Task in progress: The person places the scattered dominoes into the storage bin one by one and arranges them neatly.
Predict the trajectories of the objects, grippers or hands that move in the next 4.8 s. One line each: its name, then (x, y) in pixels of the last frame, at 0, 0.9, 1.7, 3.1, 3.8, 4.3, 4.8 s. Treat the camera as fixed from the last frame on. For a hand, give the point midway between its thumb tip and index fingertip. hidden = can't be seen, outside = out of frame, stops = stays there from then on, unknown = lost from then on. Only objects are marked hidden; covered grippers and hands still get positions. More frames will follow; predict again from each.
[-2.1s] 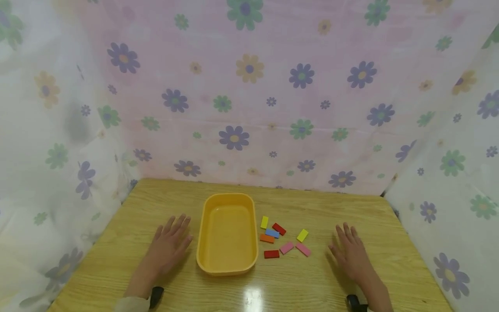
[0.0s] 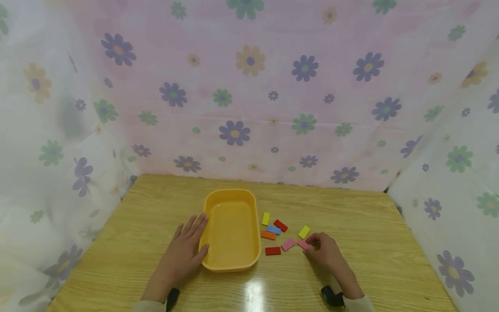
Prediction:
pink domino: (305, 245) (305, 243) (298, 238) (282, 238) (274, 235) (265, 231) (254, 221)
right hand: (301, 247) (301, 244) (292, 238) (276, 238) (271, 231) (266, 225) (254, 219)

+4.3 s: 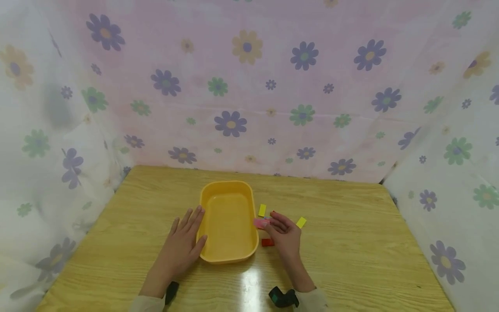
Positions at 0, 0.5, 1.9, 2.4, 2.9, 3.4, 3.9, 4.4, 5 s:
pink domino: (262, 224) (250, 214) (227, 194) (221, 194) (222, 201) stops
right hand: (262, 218) (251, 212) (227, 189) (220, 190) (220, 195) (220, 198) (220, 197) (221, 200) (226, 200)

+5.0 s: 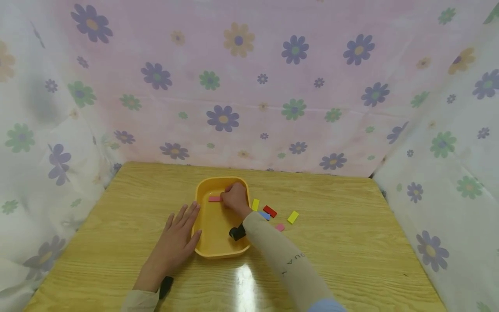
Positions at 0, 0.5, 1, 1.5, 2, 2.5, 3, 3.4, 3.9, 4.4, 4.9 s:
right hand: (219, 196) (221, 183) (238, 191) (264, 210) (285, 218) (291, 216) (292, 213) (289, 215) (287, 217) (287, 219) (286, 222)

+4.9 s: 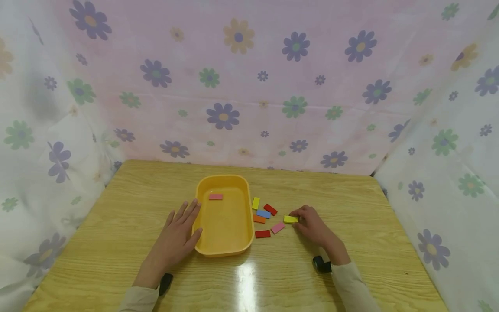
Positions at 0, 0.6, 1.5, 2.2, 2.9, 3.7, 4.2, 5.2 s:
yellow domino: (291, 219) (287, 214) (275, 221) (271, 229) (270, 224) (249, 203) (224, 184) (216, 207)
right hand: (287, 221) (283, 216) (269, 224) (267, 230) (272, 220) (252, 199) (226, 179) (215, 200)

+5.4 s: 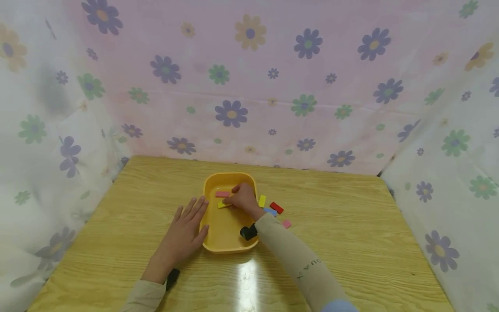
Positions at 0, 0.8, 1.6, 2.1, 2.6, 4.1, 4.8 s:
right hand: (222, 197) (224, 195) (222, 198) (221, 197) (221, 195) (281, 200) (283, 216)

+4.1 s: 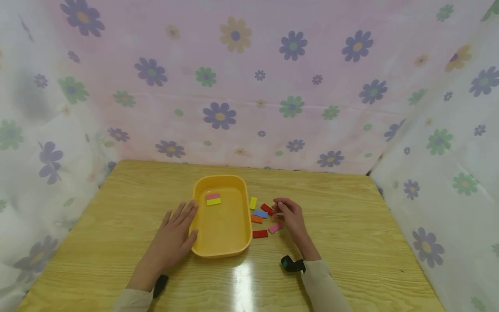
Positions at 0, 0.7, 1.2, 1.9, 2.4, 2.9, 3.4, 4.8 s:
pink domino: (274, 228) (274, 228) (276, 226) (277, 226) (277, 226) (277, 226) (274, 227) (257, 225)
right hand: (271, 201) (273, 217) (270, 224) (271, 228) (271, 228) (271, 229) (268, 228) (255, 217)

